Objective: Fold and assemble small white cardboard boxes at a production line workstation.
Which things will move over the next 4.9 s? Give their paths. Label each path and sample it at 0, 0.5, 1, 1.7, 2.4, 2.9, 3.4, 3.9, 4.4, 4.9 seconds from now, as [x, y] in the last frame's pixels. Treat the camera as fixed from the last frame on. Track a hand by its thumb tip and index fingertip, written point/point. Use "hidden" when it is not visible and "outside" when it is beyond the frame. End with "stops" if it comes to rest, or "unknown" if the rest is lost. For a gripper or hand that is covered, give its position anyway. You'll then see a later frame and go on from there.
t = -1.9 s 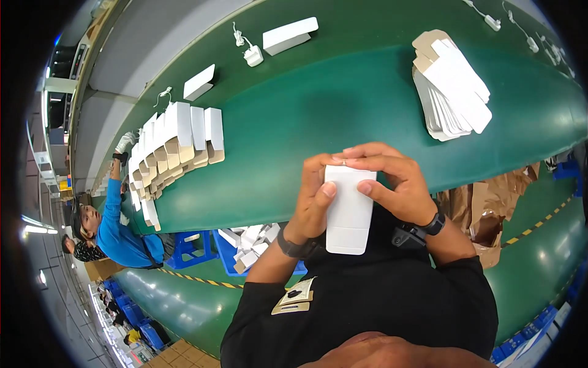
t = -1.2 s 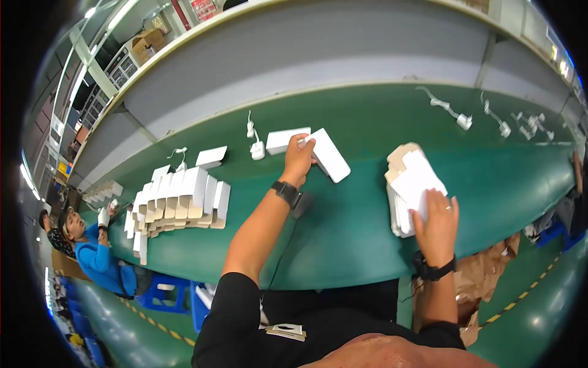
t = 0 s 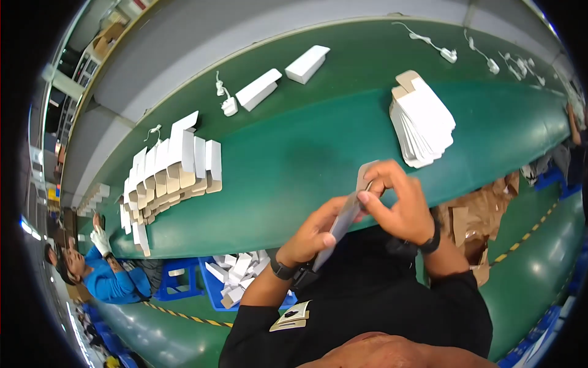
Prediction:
small white cardboard box: [346, 214] [336, 219] [341, 234] [349, 224] [364, 217] [356, 167] [314, 64] stops
small white cardboard box: [426, 109] [426, 109] [426, 109] [426, 109] [426, 109] [426, 109] [423, 111] [339, 167] [342, 208] [356, 219]
left hand: [331, 237]/[350, 190] [327, 216]/[320, 172] [343, 224]/[330, 179] [349, 230]/[336, 184] [344, 223]/[339, 193] [334, 158]/[326, 140] [313, 81]/[312, 80] [354, 192]/[347, 153] [350, 214]/[328, 171] [346, 211]/[324, 177]
right hand: [368, 196]/[368, 179] [361, 204]/[357, 176] [361, 204]/[352, 194] [362, 205]/[348, 196] [360, 209]/[354, 199] [409, 152]/[413, 135] [436, 143]/[438, 128] [371, 209]/[365, 191] [378, 213]/[372, 177] [367, 208]/[360, 182]

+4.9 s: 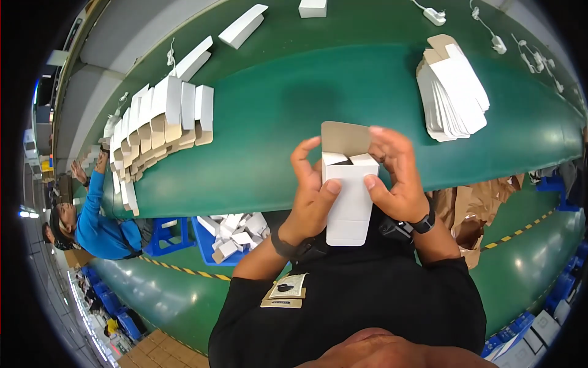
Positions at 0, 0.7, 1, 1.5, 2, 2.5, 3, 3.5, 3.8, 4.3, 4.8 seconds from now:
small white cardboard box: [349, 193] [353, 209] [353, 213] [299, 196] [223, 232] hidden hidden hidden hidden hidden hidden
small white cardboard box: [458, 78] [458, 78] [458, 78] [458, 78] [451, 71] [346, 101] [361, 191] [349, 203] [349, 215] [352, 217] [350, 222]
left hand: [339, 181]/[317, 135] [351, 208]/[347, 161] [347, 200]/[345, 168] [278, 185]/[264, 169] [206, 244]/[210, 243] [219, 236]/[202, 186] [342, 234]/[353, 158] [343, 206]/[324, 148] [342, 202]/[329, 149] [351, 219]/[338, 166] [345, 214]/[343, 172]
right hand: [364, 181]/[359, 148] [366, 181]/[360, 171] [369, 188]/[360, 177] [376, 164]/[378, 126] [462, 109]/[467, 95] [410, 160]/[409, 135] [383, 182]/[385, 162] [369, 186]/[363, 163] [372, 186]/[360, 178] [365, 190]/[359, 182] [370, 186]/[358, 183]

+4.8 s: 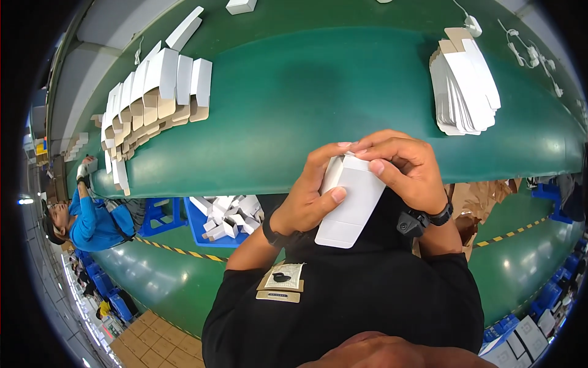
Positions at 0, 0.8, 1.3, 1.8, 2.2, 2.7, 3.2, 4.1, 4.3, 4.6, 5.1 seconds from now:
small white cardboard box: [349, 201] [340, 209] [295, 193] [198, 213] [194, 213] hidden hidden hidden hidden hidden hidden
small white cardboard box: [471, 74] [471, 74] [471, 74] [474, 63] [484, 61] [277, 135] [355, 169] [353, 194] [356, 198] stops
left hand: [344, 193]/[345, 146] [331, 192]/[336, 156] [271, 185]/[257, 154] [190, 226]/[193, 224] [195, 219]/[199, 213] [290, 192]/[269, 107] [350, 201]/[346, 127] [352, 190]/[338, 133] [351, 196]/[341, 142] [348, 196]/[342, 146] [343, 188]/[343, 148]
right hand: [375, 163]/[361, 158] [363, 179]/[347, 164] [369, 150]/[355, 132] [482, 98]/[488, 85] [513, 98]/[515, 86] [352, 178]/[346, 153] [387, 178]/[383, 152] [373, 172]/[363, 160] stops

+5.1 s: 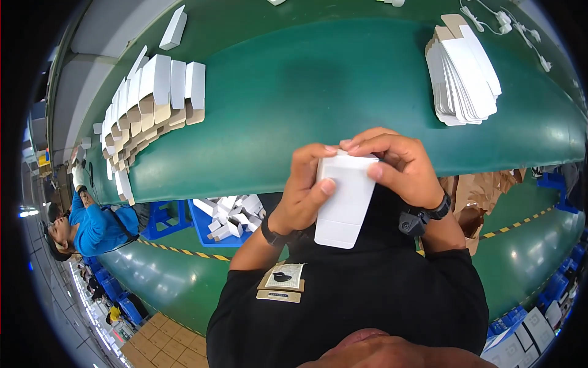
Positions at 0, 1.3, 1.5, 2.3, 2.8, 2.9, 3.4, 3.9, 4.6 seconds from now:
small white cardboard box: [345, 199] [248, 203] [204, 219] hidden hidden hidden hidden hidden hidden
small white cardboard box: [469, 63] [469, 63] [478, 62] [449, 37] [372, 191] [370, 193] [359, 227] [366, 207] [355, 191]
left hand: [335, 187]/[333, 147] [225, 202]/[217, 185] [201, 232]/[203, 228] [273, 232]/[273, 155] [351, 249]/[378, 141] [360, 250]/[380, 151] [343, 223]/[340, 151] [362, 198]/[352, 137] [346, 175]/[351, 146]
right hand: [366, 170]/[354, 155] [402, 121]/[406, 89] [485, 81]/[500, 61] [482, 114]/[485, 97] [411, 204]/[415, 179] [412, 204]/[416, 179] [393, 225]/[383, 207] [391, 180]/[384, 172] [378, 185]/[363, 155]

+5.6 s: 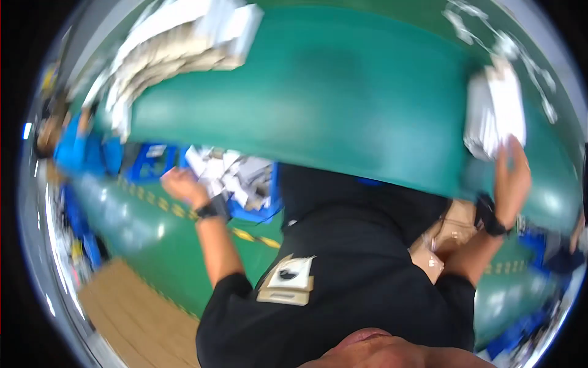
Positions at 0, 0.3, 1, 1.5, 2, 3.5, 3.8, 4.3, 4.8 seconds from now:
small white cardboard box: [506, 106] [509, 105] [517, 111] [488, 126] [414, 198] [416, 218] [415, 225] [425, 220] outside
small white cardboard box: hidden hidden hidden [527, 133] [527, 133] [527, 133] [527, 133] [527, 133] [511, 122]
left hand: [174, 170]/[181, 173] [184, 167]/[215, 153] [396, 179]/[397, 185] [439, 200]/[432, 117] [392, 227]/[409, 148] [392, 204]/[406, 160] [390, 206]/[402, 169] [394, 183]/[403, 154] outside
right hand: [505, 148]/[513, 137] [503, 147]/[509, 139] [507, 124]/[521, 122] [492, 180]/[499, 166] [431, 202]/[437, 177] [422, 184]/[419, 172] [420, 187]/[417, 178] [417, 197]/[416, 172] [482, 139]/[500, 135]

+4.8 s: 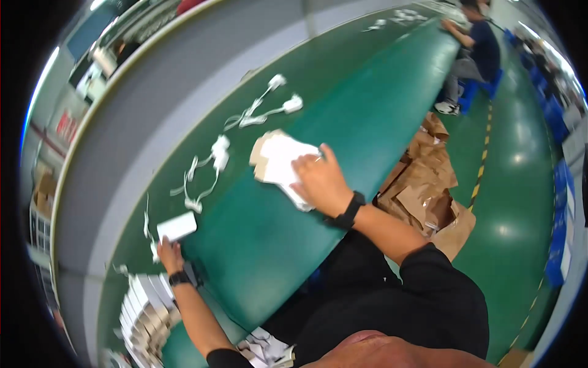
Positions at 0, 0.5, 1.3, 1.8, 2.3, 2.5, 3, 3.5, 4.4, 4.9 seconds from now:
small white cardboard box: [176, 227] [177, 213] stops
small white cardboard box: [283, 160] [288, 144] [297, 262] [313, 258] [311, 246] [313, 251] [323, 250] [314, 245] [189, 205] [211, 181]
flat white cardboard box blank: hidden hidden [314, 134] [314, 134] [314, 134] [314, 134] [314, 134] [314, 134] [313, 131] [319, 119]
left hand: [166, 237]/[167, 236] [202, 251]/[194, 234] [290, 287]/[268, 248] [291, 270]/[271, 243] [325, 258]/[291, 237] [331, 261]/[296, 239] [341, 259]/[305, 232] [324, 254]/[302, 240] [189, 210]/[176, 214] [238, 205]/[227, 198]
right hand: [298, 186]/[300, 166] [305, 165]/[305, 156] [313, 263]/[303, 248] [307, 251]/[291, 234] [320, 232]/[312, 232] [322, 232]/[311, 231] [333, 229]/[320, 229] [330, 241]/[311, 233] [340, 149]/[336, 135] [350, 138]/[347, 132]

